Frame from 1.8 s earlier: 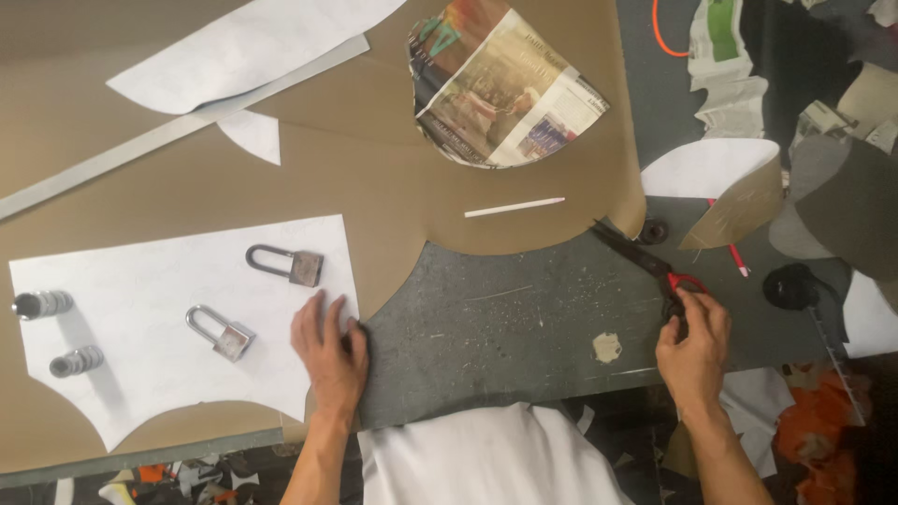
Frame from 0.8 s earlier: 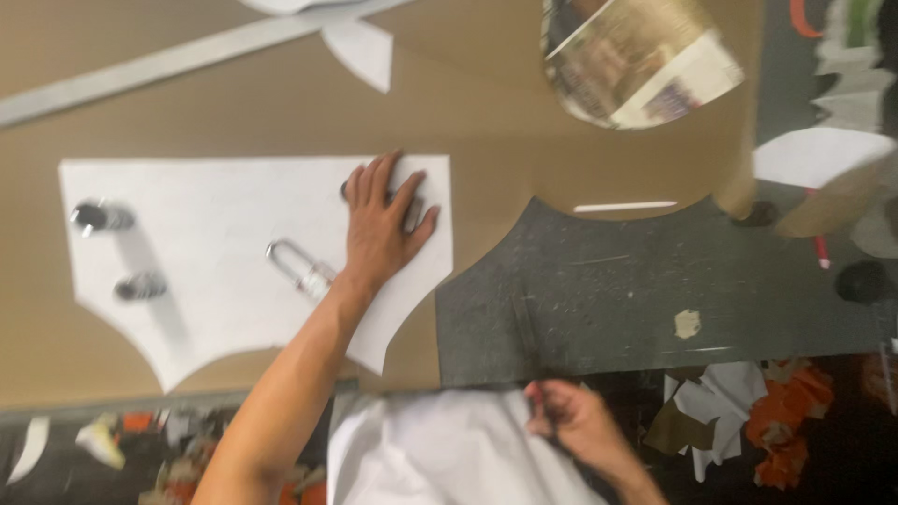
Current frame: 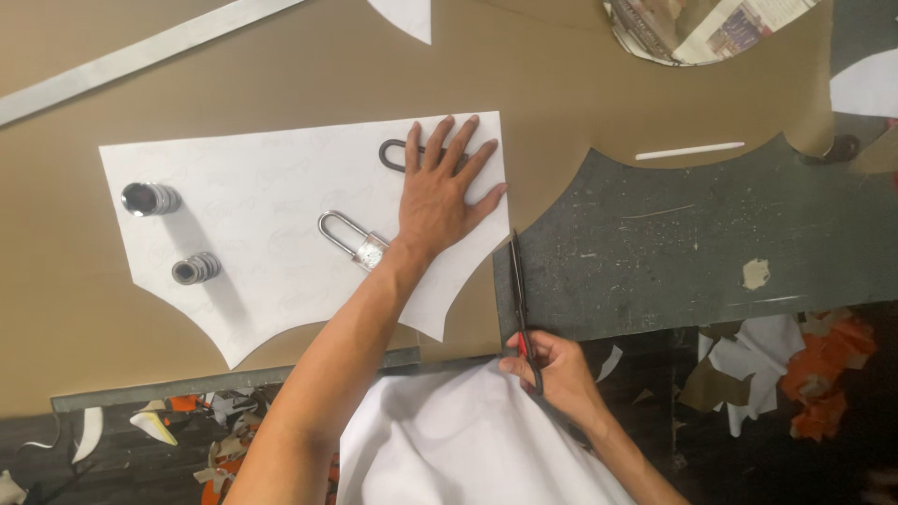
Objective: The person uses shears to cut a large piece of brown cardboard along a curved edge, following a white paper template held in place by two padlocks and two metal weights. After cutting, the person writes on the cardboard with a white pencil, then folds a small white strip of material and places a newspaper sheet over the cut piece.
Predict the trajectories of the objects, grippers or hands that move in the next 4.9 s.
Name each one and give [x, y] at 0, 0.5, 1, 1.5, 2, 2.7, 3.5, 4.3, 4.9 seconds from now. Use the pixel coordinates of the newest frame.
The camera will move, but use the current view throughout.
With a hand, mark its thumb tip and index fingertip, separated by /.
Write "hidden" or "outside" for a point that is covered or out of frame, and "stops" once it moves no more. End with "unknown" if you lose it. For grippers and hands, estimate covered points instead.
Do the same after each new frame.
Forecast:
black shears with red handle: [522, 320] [518, 313] [516, 296] [513, 275] [511, 257] [505, 228] [505, 206] [560, 265] [598, 217]
left hand: [501, 189]/[490, 145] [505, 191]/[493, 144] [504, 189]/[493, 145] [496, 184]/[493, 145] [487, 178]/[489, 145] [479, 174]/[482, 138] [479, 174]/[480, 135] [460, 186]/[460, 147] [497, 312]/[475, 284]
right hand: [500, 364]/[508, 349] [490, 354]/[503, 344] [488, 337]/[501, 327] [485, 317]/[499, 311] [483, 295]/[498, 291] [475, 261]/[489, 259] [473, 245]/[488, 240] [569, 318]/[561, 308] [649, 247]/[622, 228]

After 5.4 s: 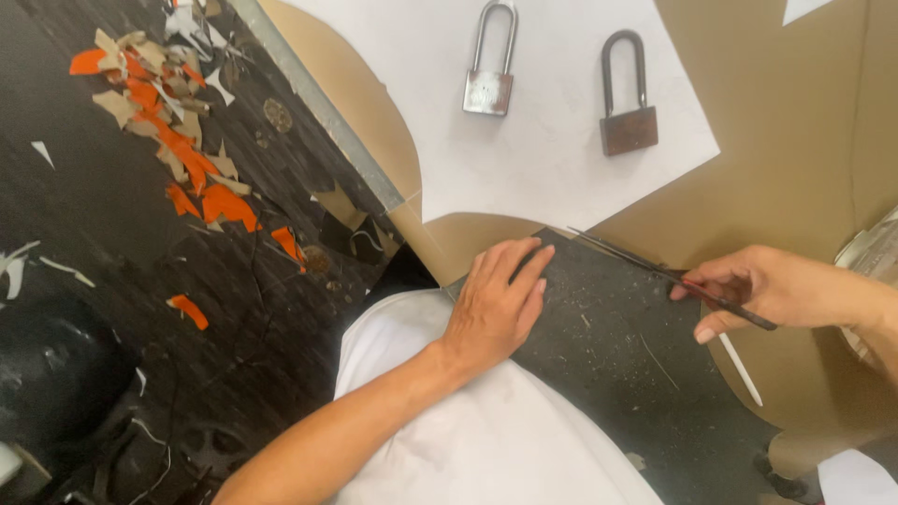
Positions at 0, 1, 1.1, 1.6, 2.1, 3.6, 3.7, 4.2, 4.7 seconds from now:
black shears with red handle: [666, 274] [664, 275] [667, 274] [672, 271] [663, 274] [590, 243] [587, 241] [567, 226] [550, 211]
left hand: [542, 287]/[549, 248] [524, 269]/[534, 225] [524, 269]/[534, 224] [527, 265]/[537, 221] [523, 268]/[519, 221] [439, 269]/[425, 215] stops
right hand: [697, 337]/[684, 301] [681, 339]/[685, 301] [682, 341]/[686, 303] [691, 335]/[698, 298] [683, 336]/[692, 300] [610, 305]/[621, 268] [608, 302]/[618, 267] [604, 281]/[613, 245] [595, 262]/[603, 228]

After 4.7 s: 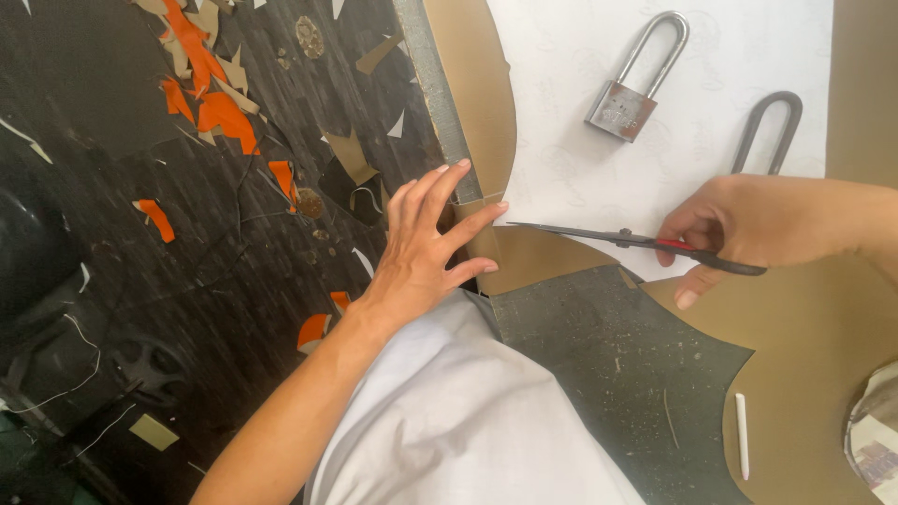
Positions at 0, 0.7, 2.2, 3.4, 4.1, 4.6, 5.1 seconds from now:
black shears with red handle: [634, 240] [625, 238] [450, 348] [481, 323] [507, 290] [529, 268] [538, 256]
brown offcut strip with white backing: hidden hidden [482, 297] [481, 283] [486, 256] [488, 250] [494, 247]
left hand: [492, 272]/[502, 209] [491, 278]/[505, 213] [475, 270]/[507, 247] [473, 278]/[502, 220] [478, 279]/[503, 227] [477, 280]/[500, 228] [478, 285]/[498, 234]
right hand: [678, 311]/[682, 274] [671, 303]/[669, 269] [408, 380]/[423, 364] [436, 359]/[452, 349] [467, 348]/[483, 332] [502, 328]/[511, 310] [514, 322]/[526, 305]

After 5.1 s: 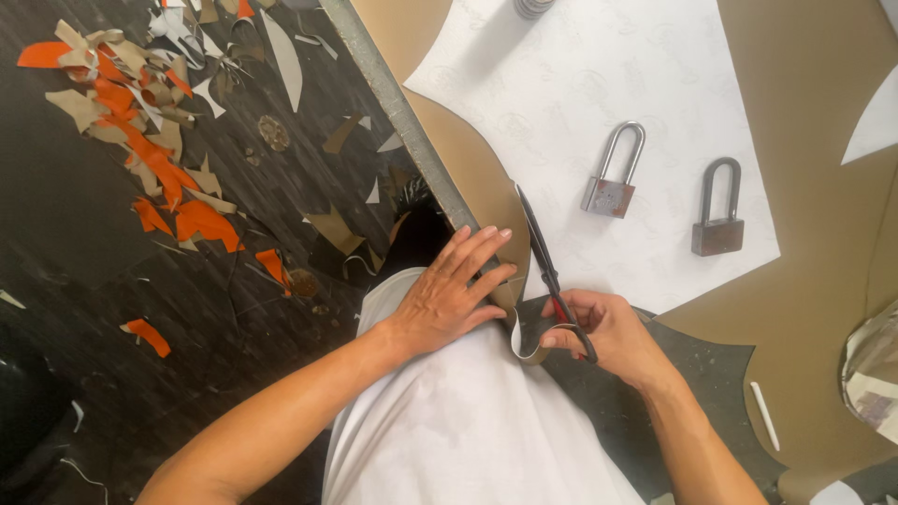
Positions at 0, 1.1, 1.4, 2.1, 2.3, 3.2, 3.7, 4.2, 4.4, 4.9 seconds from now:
black shears with red handle: [550, 275] [540, 267] [593, 245] [557, 253] [546, 257] [538, 200] [533, 171] [527, 154] [517, 146] [501, 134]
left hand: [502, 316]/[513, 270] [499, 314]/[505, 267] [499, 314]/[506, 267] [497, 313]/[505, 268] [496, 314]/[502, 269] [499, 308]/[500, 260] [497, 304]/[498, 258] [498, 307]/[501, 264] stops
right hand: [543, 342]/[548, 321] [531, 333]/[533, 321] [605, 306]/[606, 290] [558, 319]/[561, 301] [545, 316]/[551, 302] [542, 260]/[550, 247] [541, 233]/[552, 225] [533, 216]/[550, 204] [527, 208]/[548, 193] [518, 200]/[533, 183]

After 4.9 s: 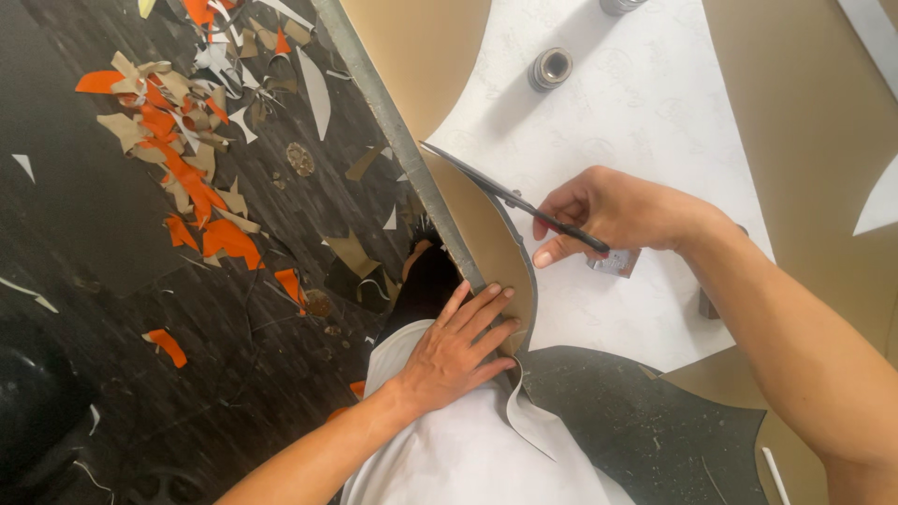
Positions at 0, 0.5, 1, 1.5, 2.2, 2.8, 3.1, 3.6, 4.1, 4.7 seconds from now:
black shears with red handle: [519, 203] [514, 198] [572, 304] [493, 328] [349, 228] [349, 227] [342, 219] [346, 219] [359, 203] [384, 196]
smaller metal socket weight: [549, 70] [549, 70] [549, 70] [549, 70] [514, 1] [509, 50] stops
brown offcut strip with white backing: [515, 332] [513, 330] [471, 270] [455, 314] [431, 379] stops
left hand: [510, 368]/[513, 326] [506, 365]/[508, 325] [515, 365]/[521, 334] [536, 51]/outside [490, 54]/[519, 15] [415, 99]/[456, 97] [383, 111]/[437, 105] [380, 114]/[440, 105] [376, 123]/[455, 74] [368, 137]/[456, 54]
right hand: [534, 270]/[548, 249] [532, 264]/[543, 243] [569, 376]/[577, 348] [452, 378]/[468, 365] [284, 256]/[307, 252] [280, 240]/[306, 238] [270, 230]/[300, 233] [271, 234]/[297, 239] [287, 214]/[312, 223] [315, 215]/[340, 220]

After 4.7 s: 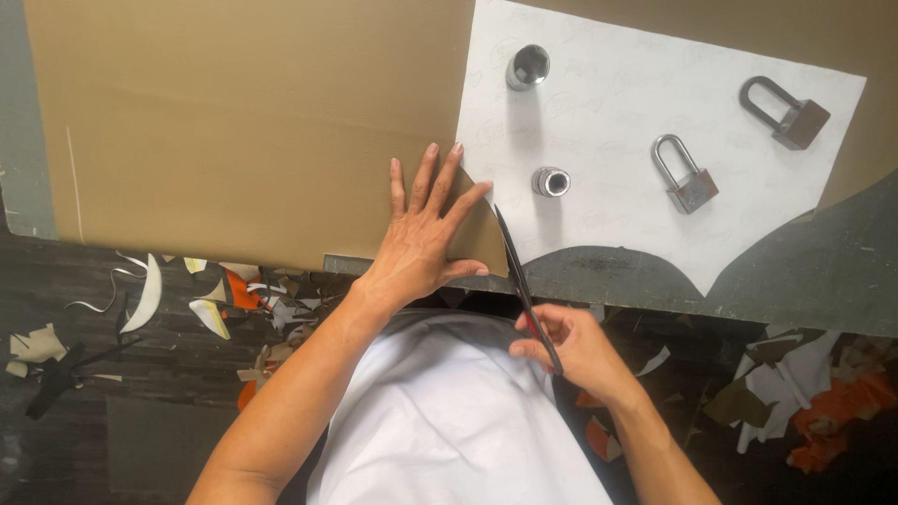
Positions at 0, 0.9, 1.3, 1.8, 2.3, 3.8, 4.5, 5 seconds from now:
black shears with red handle: [526, 295] [523, 255] [521, 247] [519, 242] [520, 239] [472, 231] [473, 231] [479, 204]
left hand: [486, 277]/[487, 180] [482, 278]/[462, 158] [483, 279]/[456, 155] [487, 281]/[451, 155] [490, 278]/[455, 154] [434, 201]/[427, 162] [429, 199]/[421, 163] [426, 194]/[420, 160]
right hand: [509, 351]/[518, 335] [517, 316]/[529, 303] [519, 308]/[530, 292] [518, 303]/[529, 286] [521, 301]/[531, 284] [436, 275]/[446, 277] [436, 273]/[445, 278] [442, 243]/[451, 248]

